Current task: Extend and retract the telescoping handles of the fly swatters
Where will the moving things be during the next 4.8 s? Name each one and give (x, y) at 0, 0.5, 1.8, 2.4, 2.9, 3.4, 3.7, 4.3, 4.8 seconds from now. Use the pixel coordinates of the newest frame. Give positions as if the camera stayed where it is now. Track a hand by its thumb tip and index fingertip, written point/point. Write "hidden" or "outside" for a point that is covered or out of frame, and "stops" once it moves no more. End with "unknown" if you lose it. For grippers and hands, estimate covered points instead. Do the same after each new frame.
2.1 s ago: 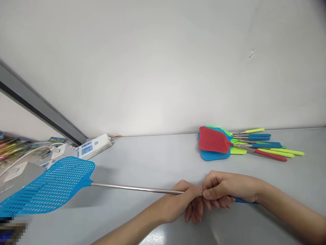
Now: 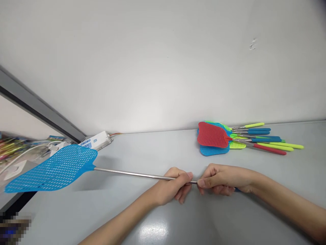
blue telescoping fly swatter: (135, 174) (134, 175) (144, 169) (150, 168) (150, 168) (148, 169) (148, 168) stops
left hand: (192, 173)/(184, 200) (190, 171)/(179, 196) (181, 165)/(173, 187) (160, 154)/(170, 173) (164, 155)/(173, 175) stops
right hand: (202, 183)/(205, 197) (204, 179)/(208, 193) (207, 175)/(210, 190) (207, 173)/(212, 189) (208, 173)/(212, 190) (209, 173)/(213, 189) (209, 174)/(215, 189) (208, 181)/(204, 189) (207, 178)/(207, 190)

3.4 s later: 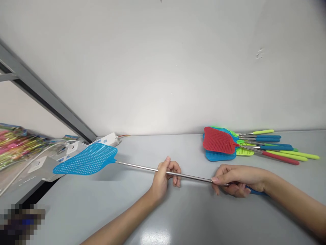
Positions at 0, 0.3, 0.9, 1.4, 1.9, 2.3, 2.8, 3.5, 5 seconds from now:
blue telescoping fly swatter: (154, 170) (154, 169) (155, 169) (156, 168) (156, 168) (157, 169) (157, 169) (157, 168) (147, 168)
left hand: (171, 157)/(180, 179) (171, 156)/(181, 178) (171, 157)/(181, 178) (171, 156)/(180, 177) (171, 157)/(180, 176) (171, 157)/(181, 177) (171, 156)/(181, 177) (172, 155)/(181, 176) (158, 154)/(173, 169)
right hand: (215, 178)/(218, 195) (214, 178)/(221, 195) (213, 186)/(209, 194) (212, 182)/(212, 195) (211, 184)/(216, 197) (210, 189)/(214, 198) (211, 187)/(214, 202) (211, 187)/(217, 200) (219, 177)/(222, 189)

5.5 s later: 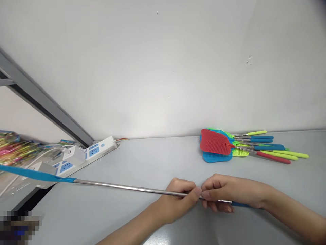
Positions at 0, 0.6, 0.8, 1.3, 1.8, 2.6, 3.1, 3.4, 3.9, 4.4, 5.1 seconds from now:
blue telescoping fly swatter: (130, 188) (132, 189) (135, 184) (136, 184) (142, 180) (140, 176) (140, 175) (140, 175) (143, 174) (138, 177) (139, 177)
left hand: (201, 190)/(198, 209) (200, 185)/(200, 211) (199, 184)/(196, 208) (198, 188)/(193, 205) (197, 183)/(198, 205) (196, 177)/(187, 195) (194, 174)/(183, 190) (192, 173)/(181, 188) (189, 171)/(177, 185) (195, 179)/(181, 194) (196, 180)/(185, 197)
right hand: (204, 195)/(207, 211) (203, 194)/(210, 209) (202, 190)/(208, 206) (202, 190)/(209, 204) (202, 186)/(206, 202) (204, 180)/(211, 197) (208, 177)/(213, 194) (210, 176)/(213, 193) (213, 176)/(216, 191) (209, 180)/(215, 196) (207, 181)/(213, 198)

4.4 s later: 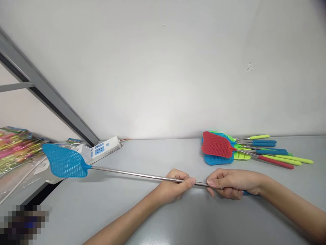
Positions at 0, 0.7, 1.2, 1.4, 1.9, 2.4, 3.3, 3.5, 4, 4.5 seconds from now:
blue telescoping fly swatter: (142, 176) (142, 175) (139, 173) (135, 176) stops
left hand: (196, 179)/(182, 194) (197, 180)/(185, 196) (197, 177)/(191, 203) (197, 179)/(197, 204) (196, 184)/(207, 206) (196, 184)/(207, 207) (194, 178)/(202, 207) (194, 177)/(202, 206) (190, 173)/(201, 206) (190, 173)/(200, 205)
right hand: (210, 180)/(215, 196) (207, 182)/(213, 199) (204, 184)/(209, 201) (204, 183)/(209, 202) (205, 188)/(210, 204) (205, 185)/(210, 204) stops

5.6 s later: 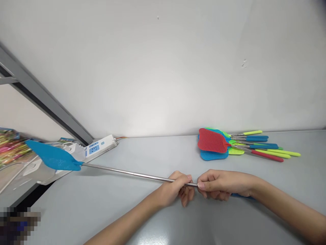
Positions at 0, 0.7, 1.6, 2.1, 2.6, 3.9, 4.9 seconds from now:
blue telescoping fly swatter: (135, 174) (133, 175) (139, 174) (142, 174) (147, 171) (118, 198) (120, 202)
left hand: (191, 176)/(193, 204) (192, 175)/(192, 202) (192, 174)/(193, 197) (192, 174)/(192, 196) (191, 176)/(187, 193) (192, 184)/(186, 207) (196, 192)/(211, 232)
right hand: (201, 186)/(208, 199) (202, 183)/(210, 197) (202, 181)/(208, 195) (201, 182)/(206, 193) (201, 185)/(204, 196) (215, 188)/(204, 214) (207, 200)/(215, 226)

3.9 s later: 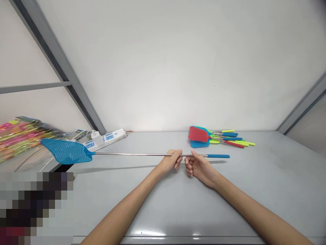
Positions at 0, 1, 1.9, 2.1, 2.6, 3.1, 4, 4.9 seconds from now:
blue telescoping fly swatter: (139, 154) (141, 155) (141, 157) (139, 159) (148, 157) (145, 157) (148, 153) (153, 152)
left hand: (182, 150)/(178, 163) (184, 152)/(191, 171) (185, 154)/(193, 170) (187, 155)/(193, 171) (188, 154)/(193, 168) (189, 155)/(193, 168) (185, 153)/(178, 160) (181, 152)/(173, 157)
right hand: (195, 150)/(188, 164) (190, 155)/(194, 169) (190, 156)/(195, 169) (190, 156)/(195, 169) (191, 155)/(194, 169) (192, 154)/(196, 168) (192, 153)/(199, 160) (195, 152)/(204, 158)

